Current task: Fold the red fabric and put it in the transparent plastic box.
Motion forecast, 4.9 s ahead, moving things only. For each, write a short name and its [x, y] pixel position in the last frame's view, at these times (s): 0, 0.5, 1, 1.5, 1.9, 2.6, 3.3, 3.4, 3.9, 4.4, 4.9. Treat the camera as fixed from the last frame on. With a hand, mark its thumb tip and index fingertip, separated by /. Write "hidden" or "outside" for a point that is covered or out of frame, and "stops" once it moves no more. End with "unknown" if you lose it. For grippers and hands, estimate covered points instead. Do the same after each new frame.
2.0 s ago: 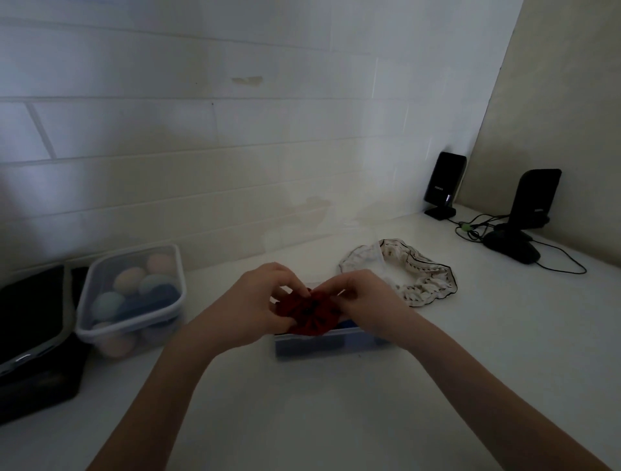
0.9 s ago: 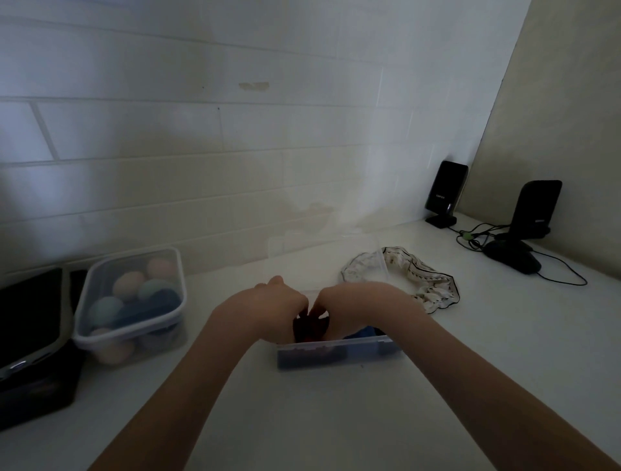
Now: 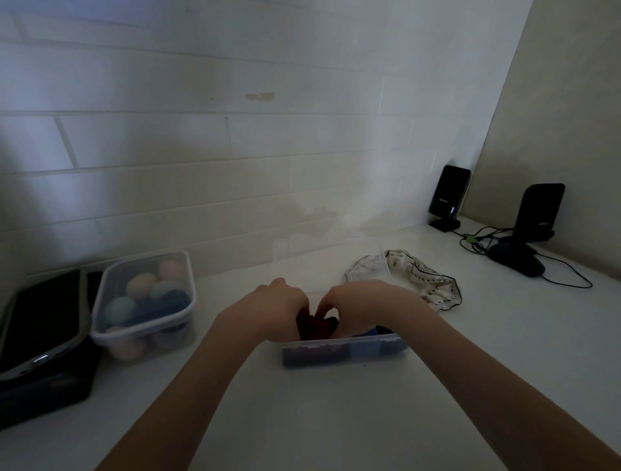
red fabric scrunchie: [316, 327] [303, 316] [324, 317] [314, 320] [314, 321] [322, 322] [296, 305] [296, 305] [296, 305] [296, 305] [320, 317]
left hand: [308, 325]/[308, 316] [284, 303]/[303, 294] [329, 317]/[335, 310] [313, 324]/[313, 304] [306, 327]/[309, 297] [327, 288]/[349, 288] [372, 324]/[365, 314] [374, 326]/[368, 315] [377, 336]/[372, 318] [371, 323]/[371, 318] [317, 308]/[323, 293]
right hand: [318, 337]/[310, 318] [346, 311]/[324, 299] [412, 266]/[402, 262] [322, 319]/[311, 305] [308, 328]/[310, 295] [378, 322]/[368, 315] [365, 325]/[366, 313] [369, 329]/[367, 316] [380, 322]/[373, 314] [374, 324]/[375, 314] [356, 295]/[347, 284]

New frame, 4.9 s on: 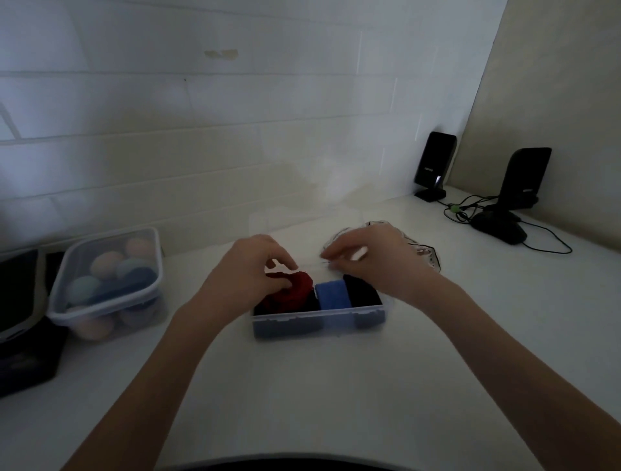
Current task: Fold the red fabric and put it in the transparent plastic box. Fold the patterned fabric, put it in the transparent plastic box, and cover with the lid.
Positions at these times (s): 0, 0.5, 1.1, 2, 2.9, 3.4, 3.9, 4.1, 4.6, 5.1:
red fabric scrunchie: [290, 290] [285, 293] [274, 288] stops
white patterned fabric band: [408, 248] [408, 248] [380, 245] [389, 246] [379, 273] [379, 257] [356, 269] [350, 283] [349, 293] [345, 298]
left hand: [289, 281]/[296, 266] [281, 305]/[289, 275] [268, 255]/[283, 250] [330, 171]/[344, 162] [365, 229]/[356, 237] [350, 259]/[344, 241] [312, 266]/[326, 231] [310, 277]/[336, 258] [327, 300]/[330, 269] [323, 307]/[314, 292]
right hand: [328, 266]/[319, 256] [297, 303]/[289, 285] [384, 267]/[383, 266] [384, 208]/[415, 246] [360, 228]/[341, 237] [378, 210]/[355, 214] [368, 247]/[364, 236] [358, 265]/[356, 261] [365, 305]/[357, 281] [363, 296]/[355, 275]

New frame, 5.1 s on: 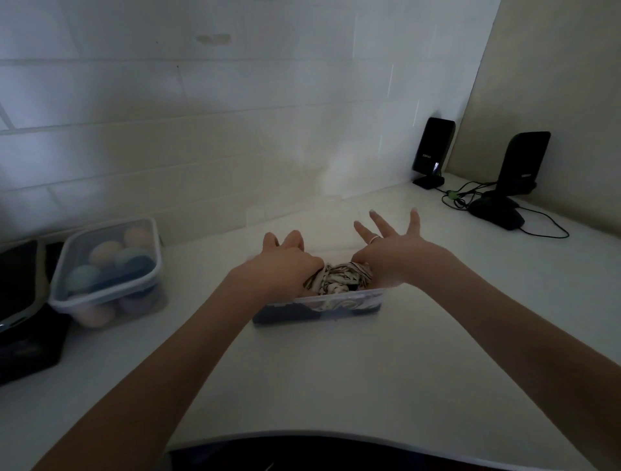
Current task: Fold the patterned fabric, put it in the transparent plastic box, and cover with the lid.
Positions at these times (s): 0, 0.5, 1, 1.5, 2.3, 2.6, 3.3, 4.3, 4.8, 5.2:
red fabric scrunchie: [267, 270] [267, 270] hidden hidden [288, 276] [291, 279] hidden [275, 274] stops
white patterned fabric band: [339, 281] [339, 277] [337, 280] [339, 281] [317, 287] [318, 287] [337, 282] [329, 287] stops
transparent plastic box with hinged lid: [317, 300] [317, 300] [317, 300] [317, 300] [317, 300] [317, 300] [317, 300] [315, 289] stops
left hand: [320, 293]/[311, 278] [316, 274]/[334, 250] [314, 287]/[323, 261] [319, 311]/[317, 271] [285, 288]/[289, 264] [295, 282]/[291, 271] [280, 285]/[321, 297] [236, 230]/[261, 244] [226, 237]/[259, 254] [278, 277]/[264, 259]
right hand: [359, 281]/[351, 262] [354, 270]/[338, 257] [369, 287]/[353, 256] [361, 288]/[334, 260] [317, 282]/[309, 269] [319, 293]/[311, 272] [368, 286]/[345, 260] [372, 224]/[353, 234] [398, 229]/[367, 241] [365, 263]/[357, 236]

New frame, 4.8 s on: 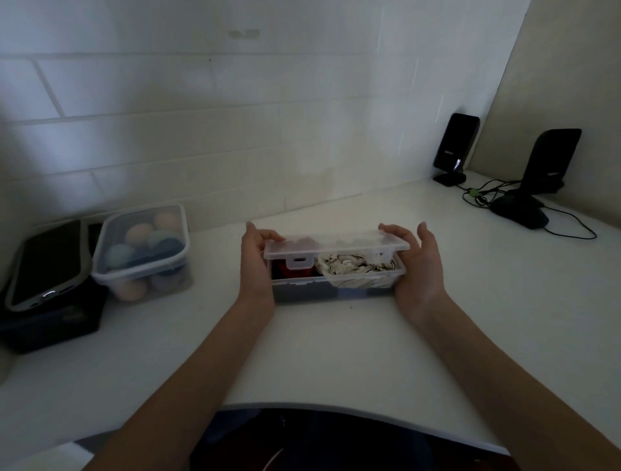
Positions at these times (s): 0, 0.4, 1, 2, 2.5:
red fabric scrunchie: [294, 262] [294, 262] hidden [211, 212] [210, 212]
white patterned fabric band: [355, 265] [355, 265] [355, 265] [236, 199] [237, 198]
transparent plastic box with hinged lid: [334, 271] [334, 272] [330, 270] [243, 220] [242, 219]
left hand: [250, 223]/[280, 240] [297, 263]/[285, 245] [322, 275]/[318, 248] [250, 234]/[233, 202] [248, 245]/[232, 210]
right hand: [417, 222]/[385, 232] [383, 254]/[375, 227] [349, 266]/[347, 238] [254, 219]/[253, 209] [253, 217]/[254, 208]

